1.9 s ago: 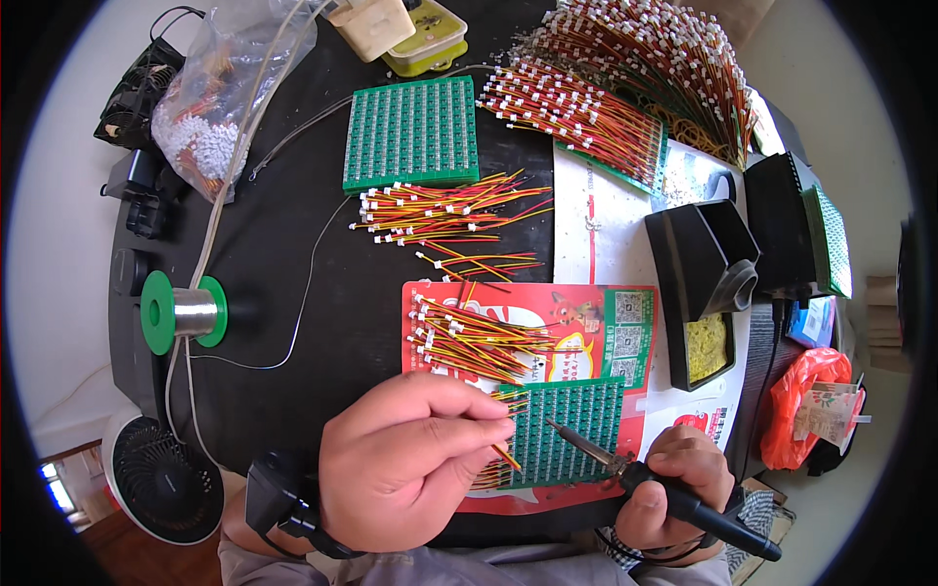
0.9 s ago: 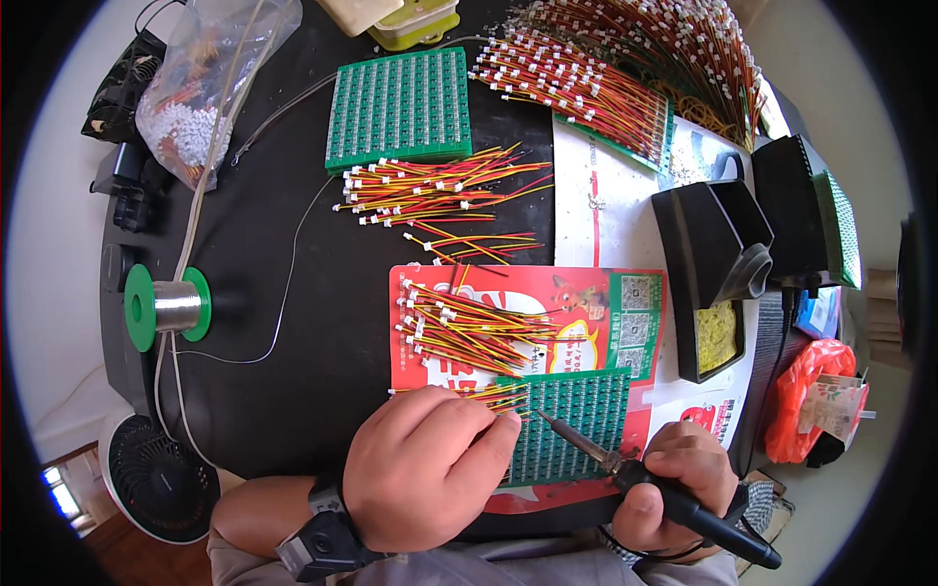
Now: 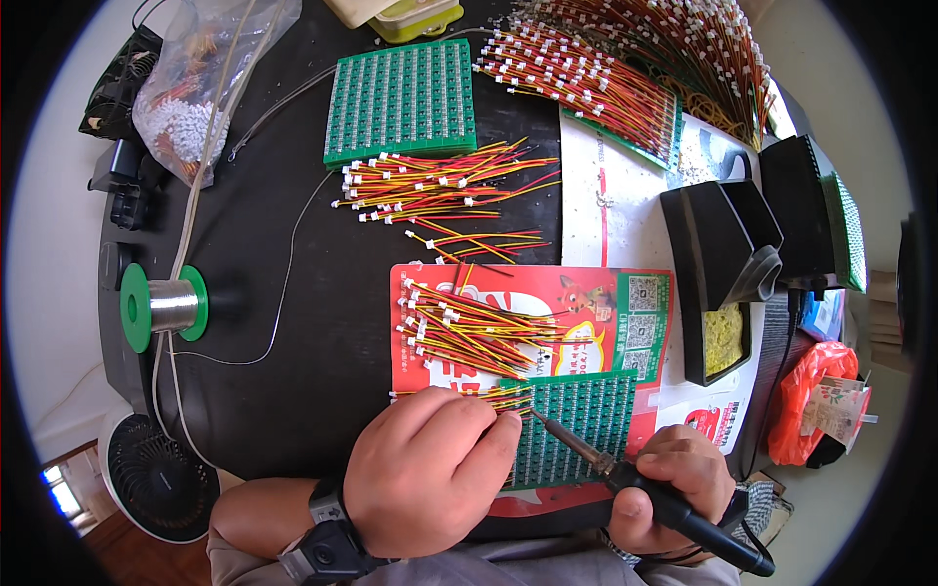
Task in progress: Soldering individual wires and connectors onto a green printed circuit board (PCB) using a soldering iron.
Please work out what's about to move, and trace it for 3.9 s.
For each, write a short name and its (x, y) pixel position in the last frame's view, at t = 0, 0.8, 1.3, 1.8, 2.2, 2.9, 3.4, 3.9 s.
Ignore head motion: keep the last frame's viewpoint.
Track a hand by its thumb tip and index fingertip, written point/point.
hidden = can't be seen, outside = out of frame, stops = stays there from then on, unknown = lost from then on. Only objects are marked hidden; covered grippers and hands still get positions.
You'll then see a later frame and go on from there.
black soldering iron: (652, 494) (651, 493) (659, 495) (654, 494) (658, 496) (655, 497) (662, 494) (695, 486)
red-yellow connector wire: (520, 413) (516, 416) (517, 416) (516, 415) (517, 416) (522, 417) (521, 414) (456, 415)
left hand: (481, 444)/(510, 419) (498, 446)/(505, 433) (491, 447)/(506, 429) (489, 451)/(511, 431) (494, 448)/(508, 430) (487, 447)/(511, 426) (481, 444)/(509, 422) (402, 356)/(416, 341)
right hand: (605, 503)/(650, 461) (609, 502)/(648, 465) (617, 507)/(658, 467) (606, 503)/(649, 463) (616, 505)/(657, 466) (608, 504)/(649, 466) (621, 505)/(661, 462) (687, 495)/(703, 452)

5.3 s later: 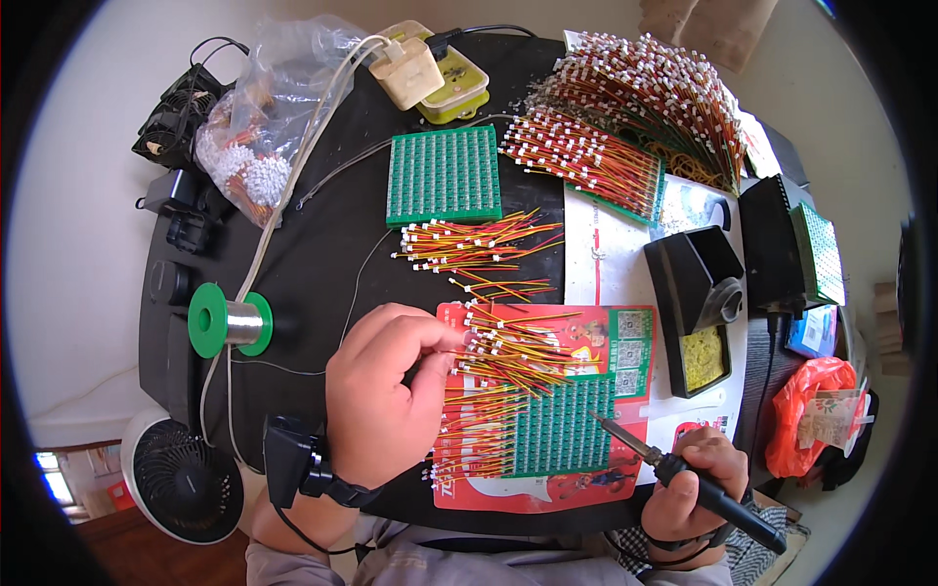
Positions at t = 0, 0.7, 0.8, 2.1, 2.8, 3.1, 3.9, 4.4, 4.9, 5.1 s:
black soldering iron: (690, 483) (683, 478) (687, 475) (642, 487) stops
red-yellow connector wire: (498, 349) (552, 453) (557, 463) (526, 422) stops
left hand: (440, 353)/(448, 349) (526, 460)/(531, 442) (529, 470)/(540, 451) (507, 447)/(516, 433) (507, 447)/(516, 432) (506, 448)/(518, 431) stops
right hand: (671, 478)/(691, 452) (657, 487)/(683, 453) (670, 489)/(689, 450) (599, 500)/(637, 463) (591, 498)/(630, 461) (605, 500)/(643, 464) (591, 500)/(630, 461) (601, 498)/(639, 461) (595, 499)/(631, 461) (594, 499)/(630, 461)

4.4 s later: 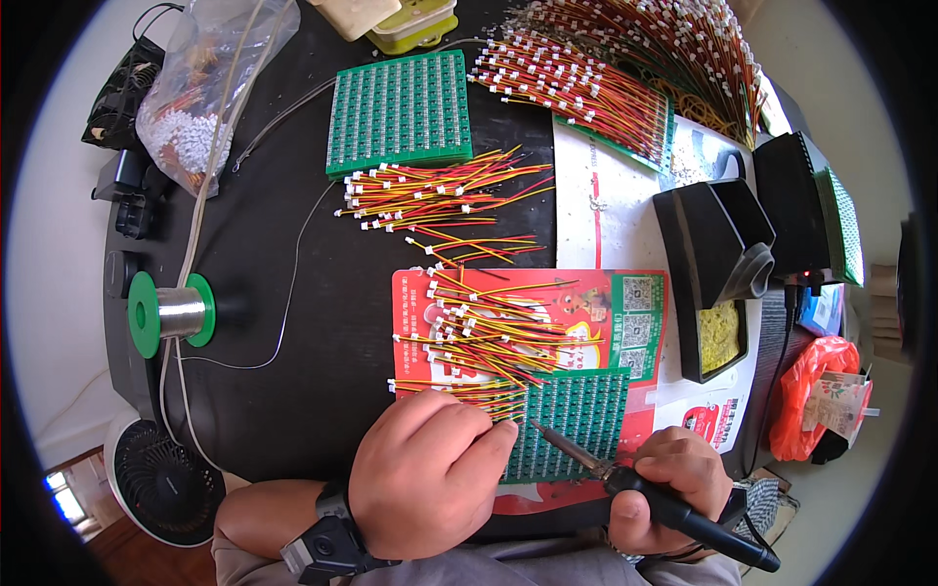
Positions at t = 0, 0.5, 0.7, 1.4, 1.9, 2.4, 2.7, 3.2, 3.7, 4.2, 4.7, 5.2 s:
black soldering iron: (652, 495) (647, 494) (648, 493) (685, 482) (687, 485) (673, 492) (666, 494) (663, 494) (665, 494) (654, 501) stops
red-yellow connector wire: (514, 419) (516, 421) (517, 420) (461, 427) (461, 427) hidden hidden hidden hidden hidden hidden hidden
red-yellow connector wire: hidden hidden hidden hidden (391, 349) (479, 428) (511, 473) (508, 427) (530, 469) (516, 429) stops
left hand: (489, 451)/(505, 430) (485, 445)/(508, 428) (485, 446)/(510, 427) (407, 365)/(413, 349) (377, 360)/(393, 348) (494, 447)/(495, 425) (508, 449)/(514, 433) (486, 460)/(517, 433) (490, 470)/(509, 456) (493, 443)/(498, 437) (486, 444)/(498, 441) (482, 443)/(498, 437)
right hand: (603, 508)/(649, 463) (596, 509)/(638, 463) (595, 509)/(638, 462) (671, 496)/(694, 451) (644, 494)/(688, 454) (618, 500)/(671, 460) (610, 503)/(663, 461) (622, 514)/(661, 466) (622, 513)/(663, 464) (604, 515)/(649, 471) stops

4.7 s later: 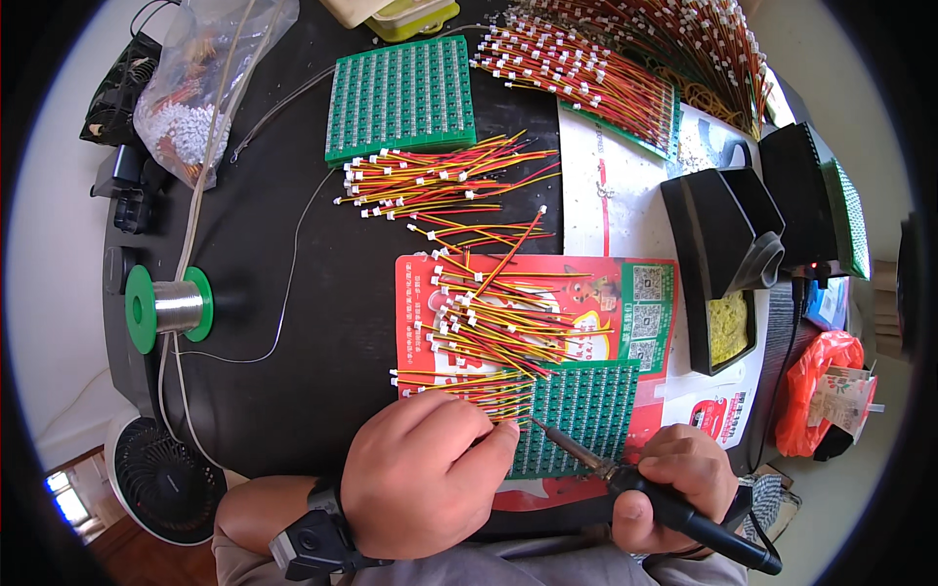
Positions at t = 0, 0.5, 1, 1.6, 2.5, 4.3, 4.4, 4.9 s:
black soldering iron: (654, 495) (658, 498) (655, 496) (652, 497) (652, 498) (650, 499) (649, 498) (712, 482)
right hand: (604, 509)/(648, 466) (608, 510)/(653, 468) (610, 509)/(650, 468) (600, 509)/(646, 468) (600, 508)/(647, 468) (601, 508)/(646, 471) (601, 511)/(648, 470) (710, 522)/(733, 455)

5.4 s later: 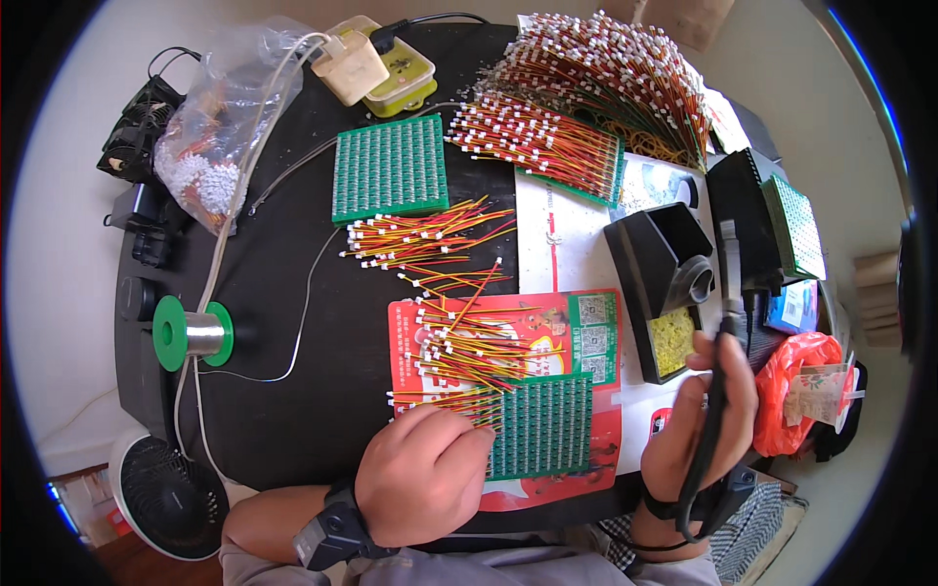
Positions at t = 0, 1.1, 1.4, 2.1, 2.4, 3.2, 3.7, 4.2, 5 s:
black soldering iron: (731, 340) (580, 396) (587, 388) (627, 459) (619, 485) (609, 492) (615, 493) (609, 491) (607, 491)
red-yellow connector wire: (473, 299) (395, 277) (443, 397) (489, 442) (492, 436) stops
left hand: (474, 449)/(486, 439) (379, 310)/(397, 281) (423, 379)/(438, 370) (476, 462)/(487, 453) (465, 460)/(485, 442) stops
right hand: (695, 386)/(728, 341) (543, 482)/(549, 435) (543, 480)/(552, 425) (582, 501)/(641, 448) (585, 503)/(628, 465) (576, 495)/(610, 467) stops

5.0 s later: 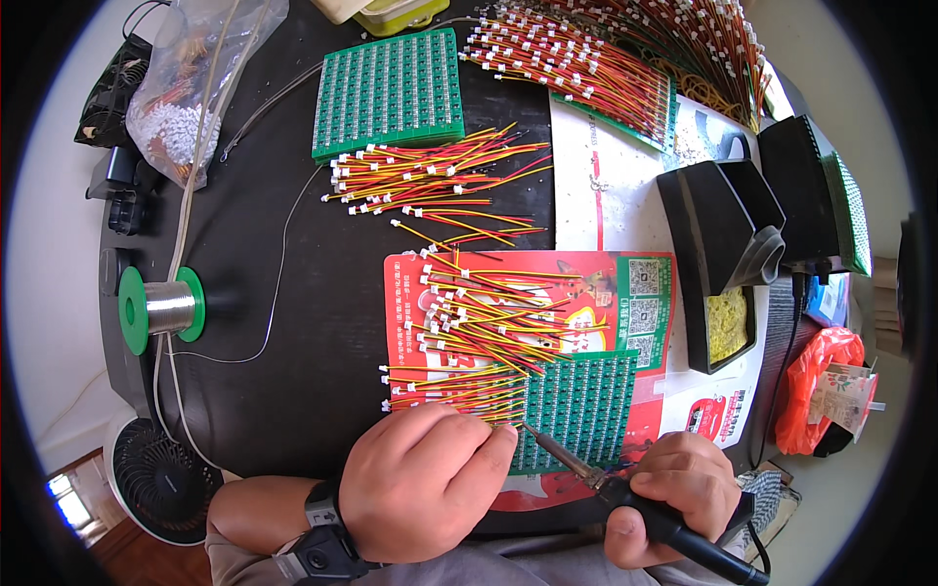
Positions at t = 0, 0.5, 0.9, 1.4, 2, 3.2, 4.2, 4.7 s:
black soldering iron: (643, 505) (649, 507) (646, 507) (645, 507) (651, 506) (644, 506) (676, 497) (681, 498)
red-yellow connector wire: (513, 423) (509, 428) (505, 429) (504, 428) (504, 427) (508, 428) (454, 439) (454, 439)
red-yellow connector wire: hidden hidden hidden hidden hidden hidden (459, 332) (413, 334)
left hand: (478, 452)/(503, 431) (482, 452)/(507, 436) (481, 458)/(505, 446) (490, 453)/(500, 442) (485, 451)/(500, 440) (490, 451)/(502, 436) (392, 342)/(401, 324) (350, 352)/(351, 348)
right hand: (604, 512)/(644, 479) (611, 516)/(654, 483) (610, 514)/(650, 481) (607, 512)/(646, 481) (619, 517)/(655, 484) (612, 510)/(647, 480) (670, 513)/(693, 474) (650, 499)/(688, 468)

